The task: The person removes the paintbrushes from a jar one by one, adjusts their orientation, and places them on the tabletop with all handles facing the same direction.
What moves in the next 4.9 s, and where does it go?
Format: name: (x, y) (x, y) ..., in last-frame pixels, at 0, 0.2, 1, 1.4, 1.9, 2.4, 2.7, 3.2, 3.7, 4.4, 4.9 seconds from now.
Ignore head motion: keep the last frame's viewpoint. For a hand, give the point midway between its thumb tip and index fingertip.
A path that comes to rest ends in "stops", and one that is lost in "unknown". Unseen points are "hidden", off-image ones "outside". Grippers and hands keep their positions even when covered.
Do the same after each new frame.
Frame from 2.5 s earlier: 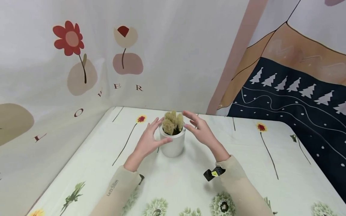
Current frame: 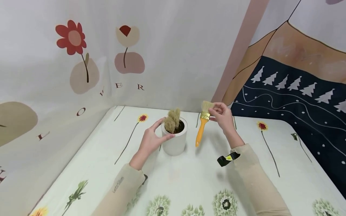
orange-handled wide paintbrush: (203, 124) (200, 126) (193, 130) (192, 135) (193, 140) stops
orange-handled wide paintbrush: hidden hidden hidden hidden hidden hidden hidden (170, 113) (166, 111) (176, 99) (209, 97)
right hand: (206, 108) (204, 111) (196, 124) (195, 126) (194, 128) (196, 123) (187, 115) (170, 124) (171, 118) (192, 98) (218, 93)

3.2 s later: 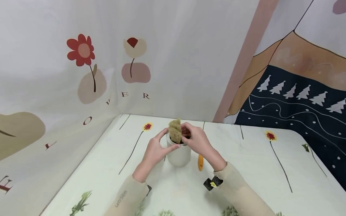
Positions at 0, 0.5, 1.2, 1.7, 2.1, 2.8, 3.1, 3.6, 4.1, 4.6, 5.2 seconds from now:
orange-handled wide paintbrush: (176, 127) (173, 127) (187, 125) (219, 118) (219, 136) (210, 151) (210, 151) (212, 152) (213, 152) (214, 156) (214, 156)
right hand: (175, 133) (176, 127) (197, 108) (224, 102) (223, 120) (212, 138) (210, 139) (211, 140) (210, 140) (213, 134) (183, 133)

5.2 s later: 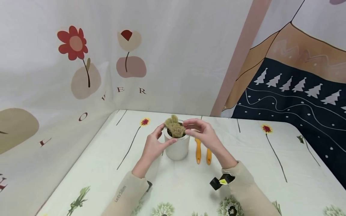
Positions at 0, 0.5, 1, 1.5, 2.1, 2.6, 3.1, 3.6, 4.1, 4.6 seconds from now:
orange-handled wide paintbrush: (178, 130) (176, 128) (179, 126) (197, 112) (219, 114) (225, 125) (224, 134) (222, 141) (220, 145) (220, 146)
right hand: (181, 127) (172, 131) (178, 120) (201, 99) (224, 102) (228, 112) (227, 119) (223, 126) (220, 132) (220, 134)

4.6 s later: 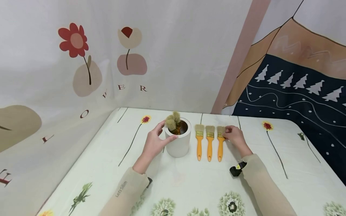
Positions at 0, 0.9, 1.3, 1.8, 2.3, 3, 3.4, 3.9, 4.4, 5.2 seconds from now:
orange-handled narrow paintbrush: hidden hidden hidden hidden (171, 126) (172, 126) (175, 125) (183, 122) (194, 114) (222, 108)
right hand: (220, 131) (219, 121) (205, 117) (175, 121) (166, 127) (168, 127) (172, 122) (184, 114) (201, 101) (231, 95)

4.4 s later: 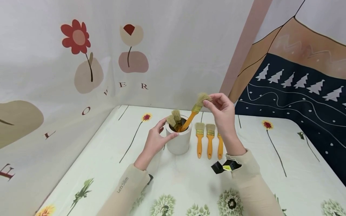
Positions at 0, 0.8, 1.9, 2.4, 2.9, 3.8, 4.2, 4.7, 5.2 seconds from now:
orange-handled narrow paintbrush: (195, 112) (223, 105) (237, 129) (236, 136) (233, 141) stops
right hand: (201, 100) (232, 94) (240, 113) (236, 120) (231, 126) (230, 129) (229, 130) (230, 129) (232, 126)

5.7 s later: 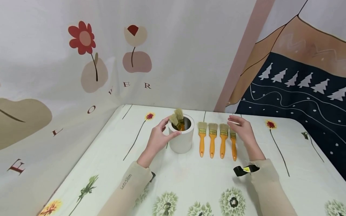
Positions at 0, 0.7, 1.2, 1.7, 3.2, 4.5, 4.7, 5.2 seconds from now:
orange-handled narrow paintbrush: (181, 119) (181, 119) (181, 119) (180, 119) (204, 99) (249, 120) (249, 125) (246, 136)
right hand: (225, 118) (195, 113) (176, 109) (174, 113) (207, 82) (252, 102) (250, 107) (246, 119)

